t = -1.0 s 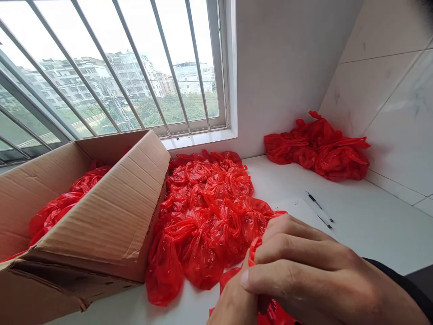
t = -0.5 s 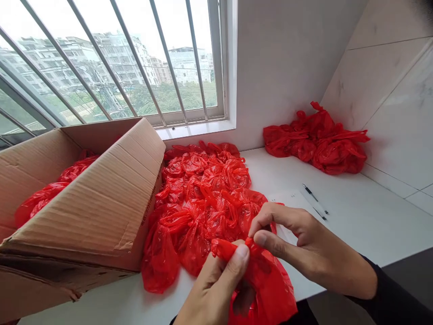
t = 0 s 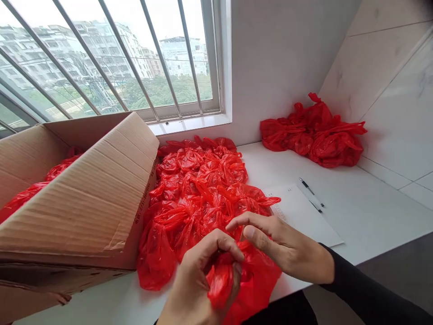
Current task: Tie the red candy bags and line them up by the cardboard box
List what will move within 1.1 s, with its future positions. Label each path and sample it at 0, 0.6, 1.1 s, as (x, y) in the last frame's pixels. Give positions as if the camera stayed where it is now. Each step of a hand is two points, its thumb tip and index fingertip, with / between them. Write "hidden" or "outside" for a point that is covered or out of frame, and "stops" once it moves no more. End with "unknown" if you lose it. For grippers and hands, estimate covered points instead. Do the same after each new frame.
red plastic candy bag: (245, 284) (240, 272) (241, 280)
left hand: (240, 264)/(241, 263) (191, 282)/(201, 257) (236, 284)/(241, 258)
right hand: (245, 232)/(228, 230) (265, 225)/(269, 236) (248, 266)/(236, 243)

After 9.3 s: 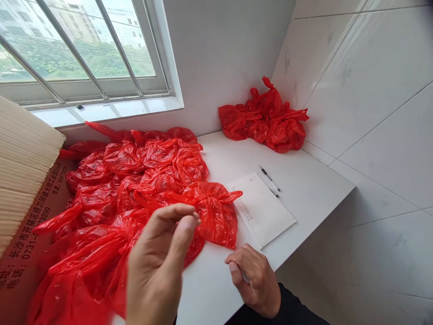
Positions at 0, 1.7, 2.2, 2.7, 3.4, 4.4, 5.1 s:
red plastic candy bag: (233, 122) (227, 120) (227, 117) (201, 256) outside outside outside
right hand: (235, 266)/(227, 268) (226, 116)/(227, 115) (227, 98)/(227, 98) (227, 212)/(223, 199) (222, 278)/(225, 281) (233, 234)/(209, 257) (215, 283)/(214, 273)

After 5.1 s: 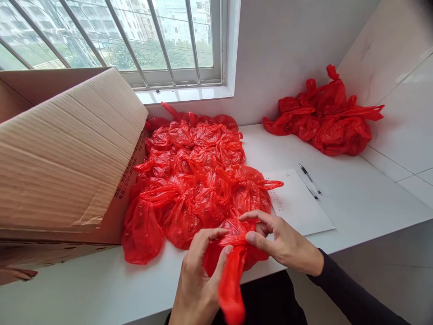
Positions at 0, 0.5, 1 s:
right hand: (246, 234)/(244, 230) (250, 230)/(254, 231) (257, 226)/(259, 226)

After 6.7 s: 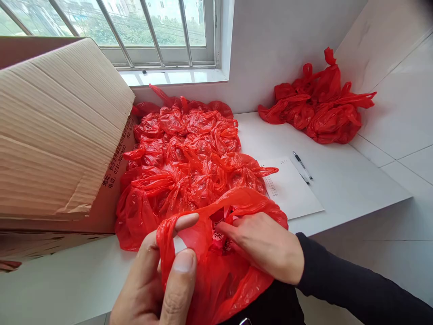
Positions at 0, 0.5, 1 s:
red plastic candy bag: (223, 257) (220, 260) (212, 253)
right hand: (234, 239)/(225, 234) (233, 233)/(234, 238) (226, 218)/(229, 219)

